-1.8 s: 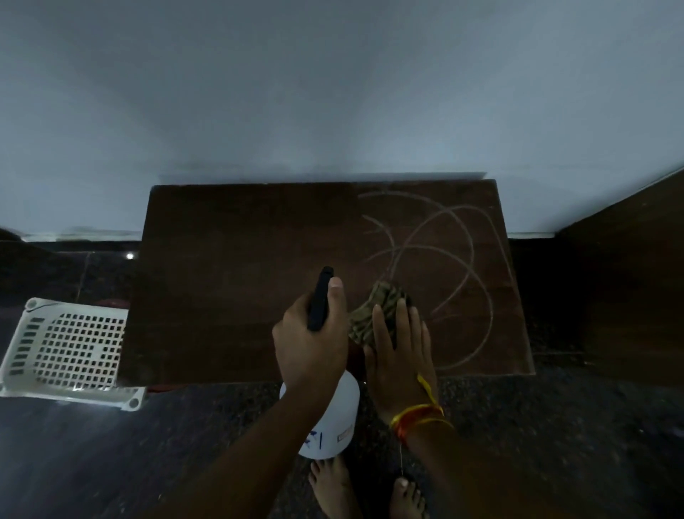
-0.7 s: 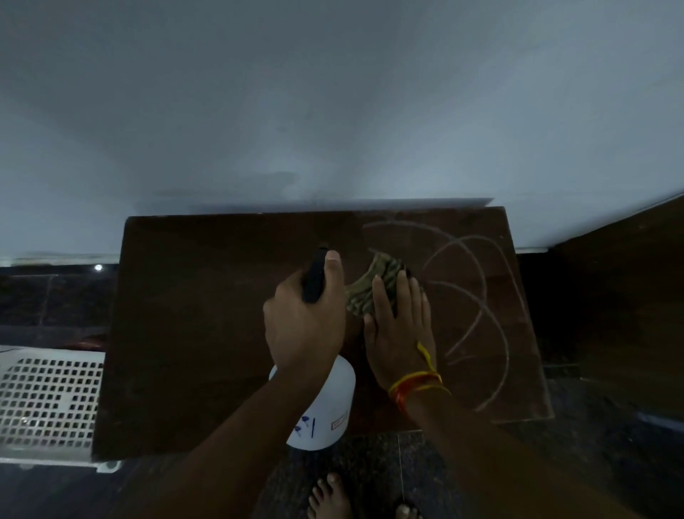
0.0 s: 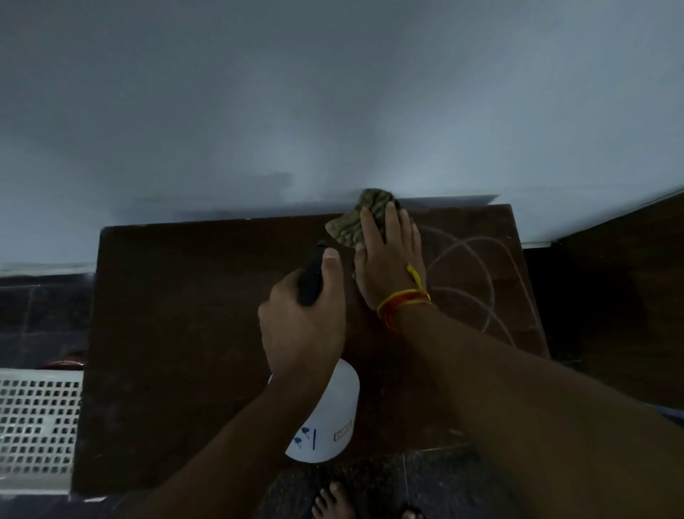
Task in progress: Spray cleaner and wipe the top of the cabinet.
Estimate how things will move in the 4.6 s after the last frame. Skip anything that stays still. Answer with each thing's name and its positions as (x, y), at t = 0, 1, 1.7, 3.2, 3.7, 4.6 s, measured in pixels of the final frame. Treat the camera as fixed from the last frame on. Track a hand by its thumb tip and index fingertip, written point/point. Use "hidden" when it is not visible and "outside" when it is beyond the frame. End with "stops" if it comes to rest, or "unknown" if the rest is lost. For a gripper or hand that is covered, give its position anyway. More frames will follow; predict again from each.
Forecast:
white spray bottle with black nozzle: (333, 398) (343, 427) (408, 451) (487, 505) outside outside
olive striped cloth: (369, 217) (399, 215) (446, 247) (504, 318) (506, 352) (440, 368)
left hand: (332, 252)/(339, 287) (360, 275)/(356, 318) (416, 291)/(401, 337) (475, 334)/(456, 380) (441, 357)/(431, 399) (406, 399)/(388, 428)
right hand: (361, 247)/(368, 210) (398, 238)/(402, 204) (442, 274)/(450, 238) (502, 353)/(510, 313) (504, 386)/(513, 347) (439, 403)/(443, 361)

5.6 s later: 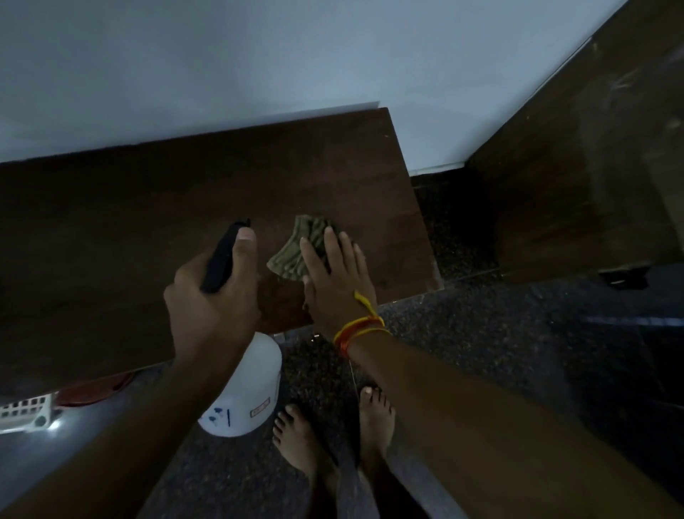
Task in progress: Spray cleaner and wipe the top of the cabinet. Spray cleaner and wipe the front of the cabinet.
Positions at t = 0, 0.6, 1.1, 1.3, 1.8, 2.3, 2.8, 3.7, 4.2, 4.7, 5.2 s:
white spray bottle with black nozzle: (254, 375) (286, 362) (318, 352) (330, 346) (350, 312) (349, 288) (329, 321) outside (268, 514) (242, 493) (218, 495)
olive striped cloth: (303, 248) (374, 258) (403, 250) (405, 222) (391, 183) (373, 124) (385, 182) (368, 277) (326, 296) (295, 291) (254, 360)
left hand: (246, 229)/(254, 273) (262, 221)/(272, 267) (298, 208)/(304, 255) (310, 207)/(318, 247) (328, 177)/(331, 220) (322, 171)/(324, 220) (298, 193)/(306, 237) (228, 426)/(246, 447) (230, 445)/(246, 426) (209, 456)/(225, 430) (182, 468)/(203, 452)
right hand: (310, 276)/(307, 238) (375, 286)/(379, 252) (400, 279)/(408, 245) (401, 247)/(409, 213) (389, 209)/(397, 174) (372, 150)/(377, 116) (385, 212)/(388, 178) (371, 302)/(374, 269) (337, 316)/(329, 285) (306, 304)/(301, 276) (270, 374)/(262, 348)

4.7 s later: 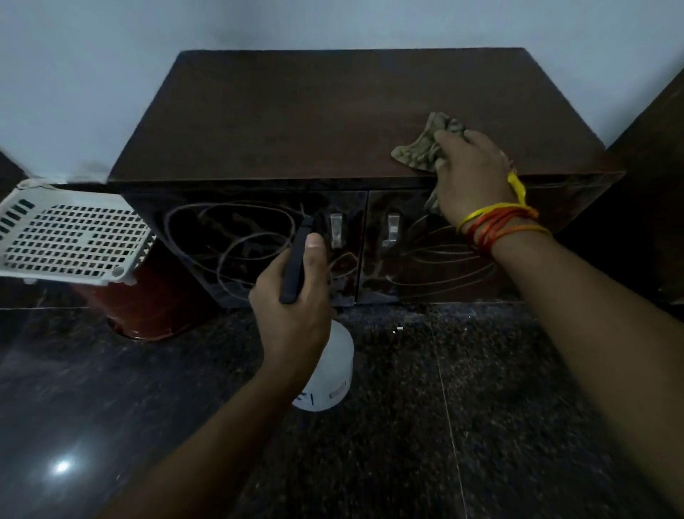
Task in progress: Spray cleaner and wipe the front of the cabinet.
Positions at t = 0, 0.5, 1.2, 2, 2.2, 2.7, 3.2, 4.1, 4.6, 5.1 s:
white spray bottle with black nozzle: (331, 358) (282, 393) (207, 416) (210, 428) (224, 429) (243, 427) (266, 425) (225, 436) (220, 460) (249, 427)
olive striped cloth: (431, 147) (379, 192) (326, 259) (318, 279) (312, 287) (345, 324) (361, 330) (344, 335) (340, 338) (356, 330)
left hand: (317, 247)/(324, 272) (263, 299)/(280, 321) (168, 309)/(193, 349) (191, 329)/(196, 372) (213, 332)/(214, 373) (250, 330)/(245, 369) (286, 332)/(275, 368) (224, 337)/(220, 378) (221, 356)/(224, 393) (267, 327)/(255, 368)
right hand: (444, 159)/(440, 131) (394, 213)/(394, 173) (338, 277)/(340, 239) (328, 295)/(332, 259) (322, 303)/(326, 268) (354, 320)/(366, 304) (370, 322)/(373, 312) (352, 324)/(359, 312) (349, 331)/(351, 318) (366, 326)/(369, 313)

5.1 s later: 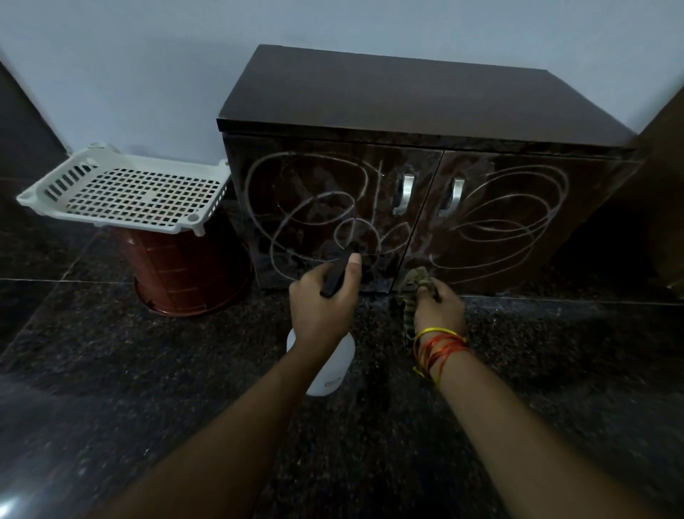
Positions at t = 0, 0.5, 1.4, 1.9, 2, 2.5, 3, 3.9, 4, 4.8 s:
white spray bottle with black nozzle: (336, 356) (337, 349) (293, 295) (320, 279) (322, 278) (299, 285) (290, 288) (276, 273) (276, 271) (247, 283)
olive striped cloth: (415, 291) (414, 280) (429, 168) (405, 161) (402, 155) (384, 145) (351, 158) (313, 151) (304, 148) (256, 162)
left hand: (356, 259)/(341, 300) (375, 242)/(356, 287) (274, 207)/(287, 231) (307, 211)/(309, 228) (308, 211)/(311, 228) (286, 217)/(293, 234) (277, 218)/(285, 235) (254, 187)/(266, 212) (247, 189)/(262, 214) (212, 198)/(233, 219)
right hand: (427, 285)/(426, 276) (418, 283)/(418, 271) (428, 177)/(467, 160) (405, 194)/(418, 145) (398, 185)/(418, 137) (369, 176)/(392, 130) (342, 189)/(345, 140) (309, 175)/(299, 135) (313, 172)/(297, 132) (278, 169)/(246, 134)

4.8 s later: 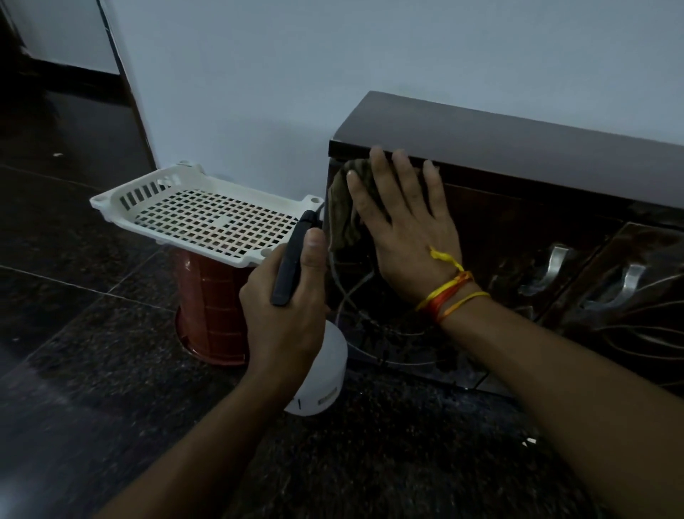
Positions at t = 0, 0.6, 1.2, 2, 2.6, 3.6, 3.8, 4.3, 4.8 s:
white spray bottle with black nozzle: (328, 360) (304, 362) (292, 388) (292, 390) (290, 397) (312, 404) (320, 404) (318, 405) (346, 402)
olive striped cloth: (361, 199) (341, 173) (326, 254) (320, 280) (309, 331) (345, 353) (365, 361) (357, 357) (373, 323)
left hand: (313, 230)/(325, 264) (290, 238)/(297, 277) (291, 257)/(306, 287) (276, 272)/(287, 303) (275, 284)/(288, 311) (295, 284)/(311, 313) (308, 284)/(324, 310) (305, 286)/(322, 315) (332, 283)/(347, 308)
right hand: (384, 211)/(360, 164) (350, 198)/(337, 148) (338, 280)/(317, 243) (333, 305)/(315, 271) (324, 350)/(298, 325) (372, 370)/(352, 350) (397, 369)/(373, 349) (386, 365)/(362, 344) (387, 343)/(373, 315)

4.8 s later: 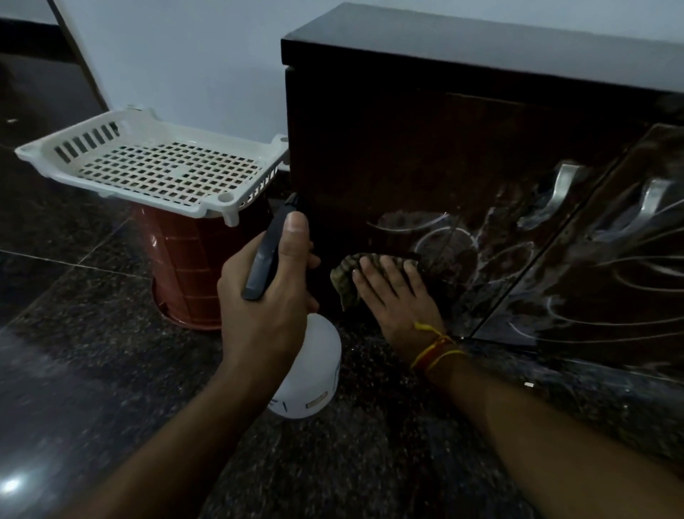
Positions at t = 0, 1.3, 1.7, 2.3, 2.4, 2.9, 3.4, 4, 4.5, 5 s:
white spray bottle with black nozzle: (316, 355) (362, 356) (377, 354) (365, 358) (363, 357) (372, 357) (377, 358) (394, 367) (402, 369) (392, 367)
olive striped cloth: (359, 275) (425, 215) (435, 237) (454, 212) (461, 166) (426, 230) (439, 259) (485, 272) (499, 258) (449, 291)
left hand: (291, 218)/(316, 251) (347, 219)/(363, 256) (359, 224)/(376, 257) (349, 231)/(367, 264) (346, 230)/(364, 262) (355, 227)/(372, 262) (360, 236)/(376, 267) (381, 242)/(398, 271) (390, 247)/(408, 271) (382, 245)/(395, 274)
right hand: (376, 296)/(358, 267) (431, 239)/(451, 197) (433, 263)/(463, 218) (453, 246)/(487, 195) (446, 205)/(498, 145) (430, 257)/(450, 210) (455, 287)/(452, 254) (487, 288)/(504, 261) (501, 265)/(525, 242) (454, 301)/(459, 281)

